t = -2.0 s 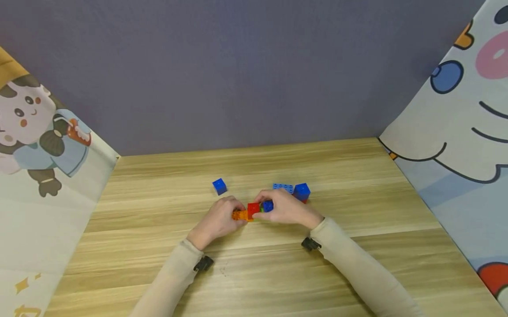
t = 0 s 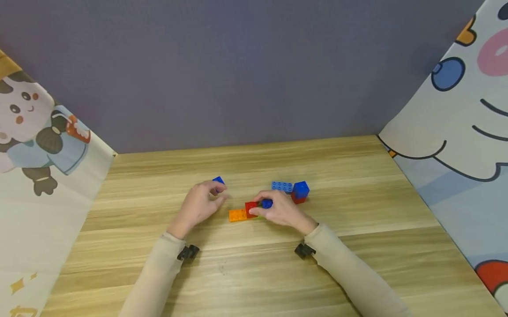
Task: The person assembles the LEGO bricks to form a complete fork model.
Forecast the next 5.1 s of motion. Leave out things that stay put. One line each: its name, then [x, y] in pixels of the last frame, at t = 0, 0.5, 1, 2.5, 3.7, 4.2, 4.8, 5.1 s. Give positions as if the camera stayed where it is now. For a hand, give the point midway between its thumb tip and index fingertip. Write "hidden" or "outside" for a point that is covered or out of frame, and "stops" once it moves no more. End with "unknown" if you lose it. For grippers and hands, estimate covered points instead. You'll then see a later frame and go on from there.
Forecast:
small dark blue square brick: [218, 181] [218, 185] [218, 184] [229, 200] [236, 208] stops
left hand: [228, 194] [218, 180] [220, 183] [231, 200] [238, 211] [239, 211] [252, 205] [254, 207]

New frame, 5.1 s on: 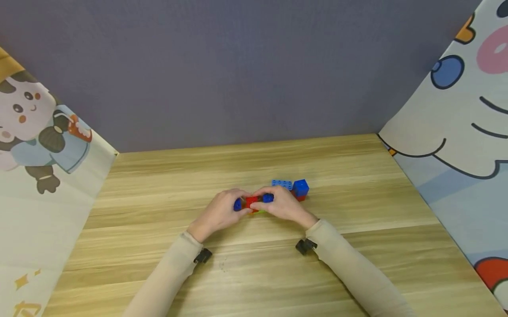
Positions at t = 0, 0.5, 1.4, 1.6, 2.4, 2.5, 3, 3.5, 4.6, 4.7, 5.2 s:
light blue long brick: [282, 184] [282, 184] [279, 185] [278, 183] [274, 175] [274, 175] [272, 176] [266, 188] [257, 219] stops
right hand: [253, 202] [273, 175] [283, 185] [280, 183] [277, 176] [277, 176] [275, 178] [269, 191] [259, 222] [260, 221] [268, 216]

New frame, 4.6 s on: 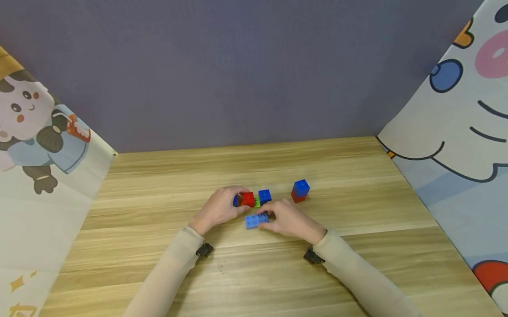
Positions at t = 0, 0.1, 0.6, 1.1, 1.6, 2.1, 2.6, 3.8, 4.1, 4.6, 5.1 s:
red, orange, green and blue LEGO assembly: [248, 200] [248, 200] [248, 199] [250, 199] [255, 208] [256, 214] stops
small dark blue square brick: [236, 201] [236, 201] [236, 201] [237, 202] [241, 210] [242, 215] stops
left hand: [251, 201] [252, 202] [251, 202] [253, 203] [259, 212] [259, 219] [255, 222] [258, 221] stops
right hand: [259, 223] [259, 223] [268, 218] [277, 206] [278, 209] [279, 214] [280, 215] [257, 216] [257, 216] [270, 199] [304, 183]

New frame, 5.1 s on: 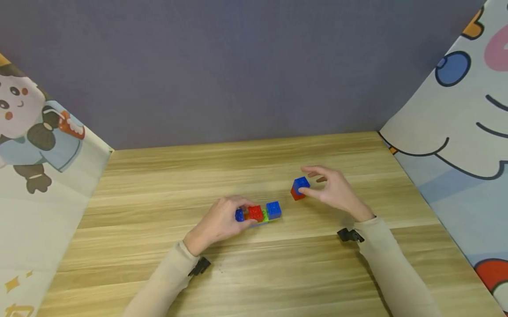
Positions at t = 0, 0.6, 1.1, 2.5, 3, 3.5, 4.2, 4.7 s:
red, orange, green and blue LEGO assembly: [256, 213] [250, 209] [227, 194] [211, 190] [211, 190] [210, 189] [214, 187] [231, 182]
small dark blue square brick: [239, 215] [234, 209] [211, 196] [196, 193] [196, 192] [198, 192] [202, 191] [215, 186]
light blue long brick: [260, 223] [253, 219] [231, 206] [215, 201] [215, 200] [215, 200] [220, 199] [239, 195]
blue and red brick stack: [300, 188] [300, 188] [301, 189] [277, 201] [268, 202] [262, 206] stops
left hand: [258, 217] [252, 210] [228, 194] [211, 189] [213, 189] [214, 190] [218, 190] [236, 184]
right hand: [303, 180] [306, 184] [306, 185] [282, 196] [272, 198] [266, 203] [263, 206] [262, 206]

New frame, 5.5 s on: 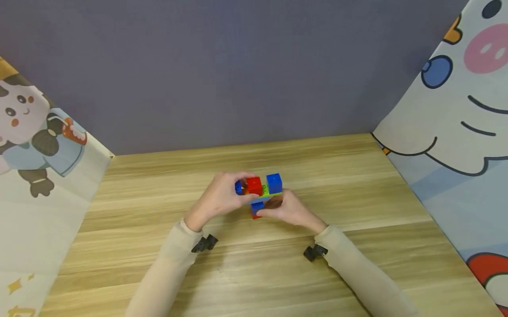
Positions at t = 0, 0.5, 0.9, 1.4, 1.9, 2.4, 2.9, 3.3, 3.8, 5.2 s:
small dark blue square brick: [239, 188] [242, 190] [240, 192] [242, 192] [241, 192] [240, 195] [241, 192] [238, 195] [236, 194] [234, 176]
light blue long brick: [261, 200] [261, 203] [261, 203] [262, 203] [261, 203] [260, 204] [260, 203] [260, 203] [258, 203] [252, 191]
left hand: [259, 189] [262, 193] [260, 195] [261, 194] [262, 194] [260, 195] [260, 194] [261, 189] [257, 192] [249, 174]

